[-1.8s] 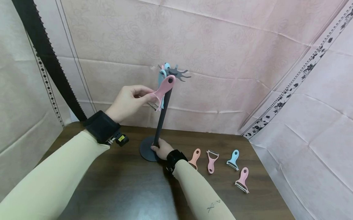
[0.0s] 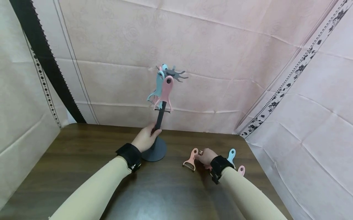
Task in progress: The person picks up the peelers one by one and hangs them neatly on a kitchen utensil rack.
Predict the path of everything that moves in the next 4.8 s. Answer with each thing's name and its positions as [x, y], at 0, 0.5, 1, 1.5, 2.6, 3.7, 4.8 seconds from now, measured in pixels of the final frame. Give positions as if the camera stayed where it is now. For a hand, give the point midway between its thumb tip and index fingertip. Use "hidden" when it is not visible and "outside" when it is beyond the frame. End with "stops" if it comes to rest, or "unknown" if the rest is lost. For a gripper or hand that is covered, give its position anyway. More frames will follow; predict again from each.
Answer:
orange peeler: [192, 158] [192, 159] [194, 159] [192, 158] [203, 111] [185, 94] [178, 95]
right hand: [197, 158] [195, 162] [194, 160] [193, 161] [201, 111] [182, 96] [175, 100]

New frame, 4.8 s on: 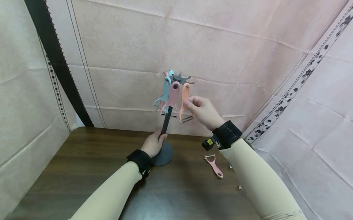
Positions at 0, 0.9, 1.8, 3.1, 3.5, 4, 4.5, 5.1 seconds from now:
pink peeler: [214, 166] [214, 166] [213, 166] [215, 167] [213, 168] [211, 167] [208, 157] [201, 110]
right hand: [182, 105] [192, 128] [210, 160] [216, 168] [218, 169] [216, 168] [213, 158] [199, 116]

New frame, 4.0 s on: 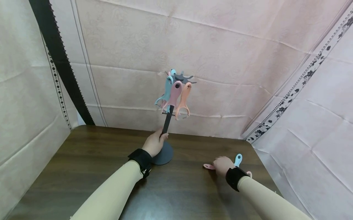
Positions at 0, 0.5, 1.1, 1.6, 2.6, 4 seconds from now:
pink peeler: [212, 167] [208, 156] [203, 110] [195, 80] [187, 79] [183, 77]
right hand: [217, 168] [213, 158] [200, 115] [191, 87] [185, 83] [184, 89]

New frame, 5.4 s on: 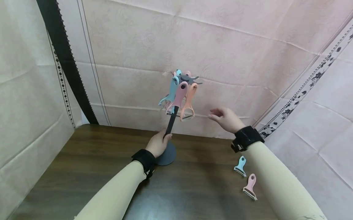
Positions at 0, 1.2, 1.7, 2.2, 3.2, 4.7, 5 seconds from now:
blue peeler: [241, 166] [241, 166] [240, 164] [238, 164] [234, 162] [202, 89] [200, 88]
right hand: [207, 114] [240, 164] [238, 165] [238, 167] [234, 162] [199, 88] [197, 87]

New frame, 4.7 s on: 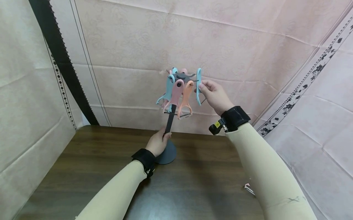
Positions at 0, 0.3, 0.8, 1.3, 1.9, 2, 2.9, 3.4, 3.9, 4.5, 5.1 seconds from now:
blue peeler: [199, 86] [196, 86] [196, 86] [196, 86] [195, 88] [195, 88] [193, 90] [191, 95] stops
right hand: [196, 85] [195, 85] [194, 85] [194, 86] [193, 88] [192, 88] [189, 91] [194, 96] [210, 133] [249, 168] [251, 183]

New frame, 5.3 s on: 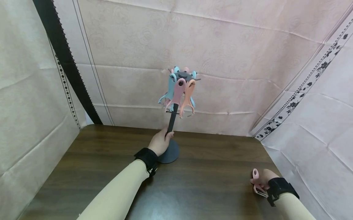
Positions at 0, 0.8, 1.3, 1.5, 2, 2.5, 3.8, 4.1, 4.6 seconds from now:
pink peeler: [256, 182] [250, 173] [246, 168] [242, 157] [236, 134] [223, 107] [198, 92] [197, 93] [195, 93]

